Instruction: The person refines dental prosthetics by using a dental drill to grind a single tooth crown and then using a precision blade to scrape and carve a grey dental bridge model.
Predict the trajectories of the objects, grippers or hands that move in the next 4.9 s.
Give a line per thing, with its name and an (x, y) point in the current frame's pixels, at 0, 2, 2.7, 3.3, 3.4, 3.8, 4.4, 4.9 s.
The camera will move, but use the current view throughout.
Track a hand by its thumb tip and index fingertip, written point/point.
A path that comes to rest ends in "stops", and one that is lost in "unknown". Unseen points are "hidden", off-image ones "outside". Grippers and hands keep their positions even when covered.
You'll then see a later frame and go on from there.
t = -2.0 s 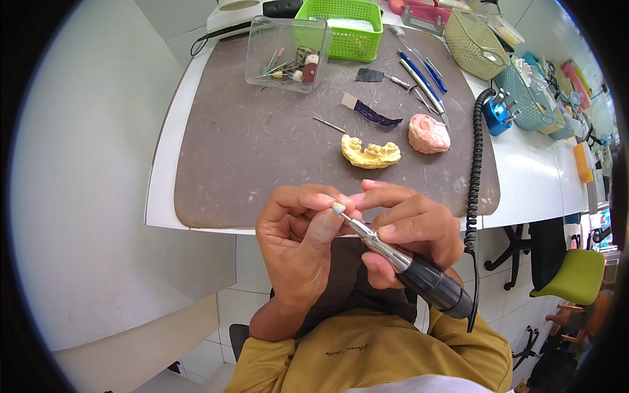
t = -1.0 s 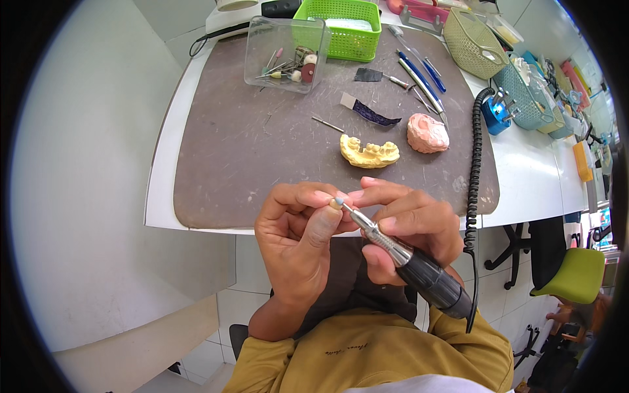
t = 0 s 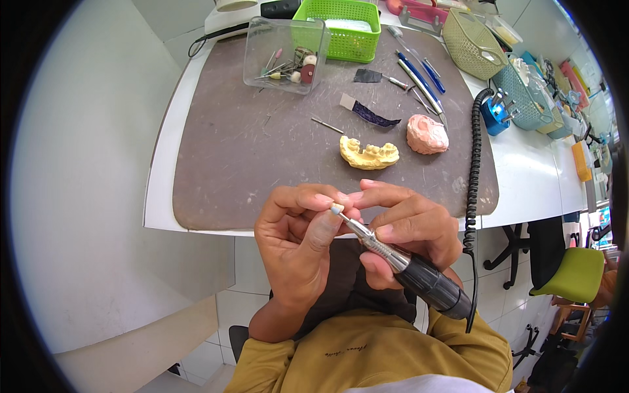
right hand: (350, 255)/(379, 231) (353, 254)/(383, 226) (356, 251)/(385, 221) (353, 255)/(381, 227) (353, 250)/(383, 221) stops

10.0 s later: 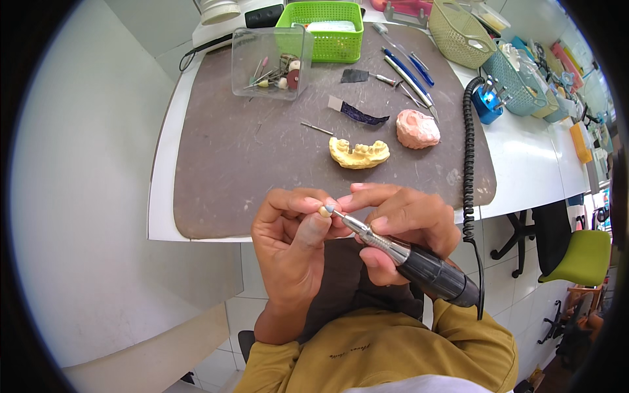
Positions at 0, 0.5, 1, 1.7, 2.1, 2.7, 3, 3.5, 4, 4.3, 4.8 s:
left hand: (316, 217)/(308, 205) (313, 216)/(308, 202) (313, 216)/(304, 204) (323, 222)/(305, 215) (326, 220)/(304, 212) (331, 220)/(306, 205) (332, 222)/(307, 205) unknown

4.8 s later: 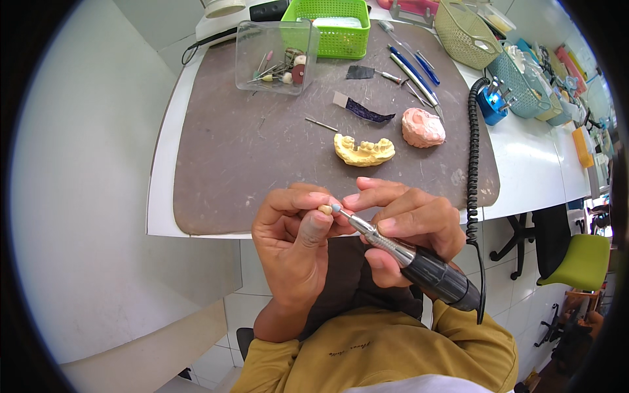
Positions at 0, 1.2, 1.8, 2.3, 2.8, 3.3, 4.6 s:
black and silver dental drill: (412, 260) (412, 259) (440, 212) (410, 192) (412, 199) (410, 199) (429, 251)
small ivory tooth crown: (325, 209) (328, 210) (330, 206) (338, 206) (336, 210) hidden (335, 206)
left hand: (317, 217)/(314, 201) (321, 216)/(318, 202) (322, 212)/(316, 200) (330, 210)/(323, 203) (328, 213)/(323, 202) (335, 217)/(327, 204) (330, 215)/(322, 201)
right hand: (365, 255)/(382, 219) (355, 252)/(381, 223) (379, 232)/(393, 165) (346, 197)/(345, 163) (350, 206)/(347, 169) (349, 209)/(344, 171) (368, 244)/(396, 215)

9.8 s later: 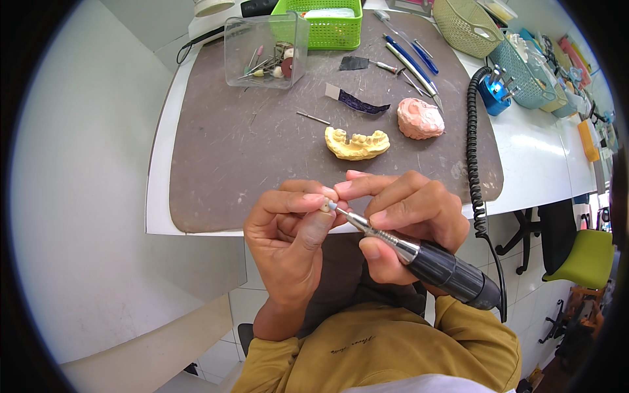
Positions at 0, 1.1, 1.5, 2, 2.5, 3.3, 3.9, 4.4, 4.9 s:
left hand: (322, 212)/(311, 202) (317, 209)/(308, 196) (315, 210)/(312, 195) (309, 211)/(311, 190) (312, 209)/(315, 192) (313, 209)/(312, 191) (308, 208)/(308, 189) (308, 208)/(307, 191) (311, 209)/(311, 195)

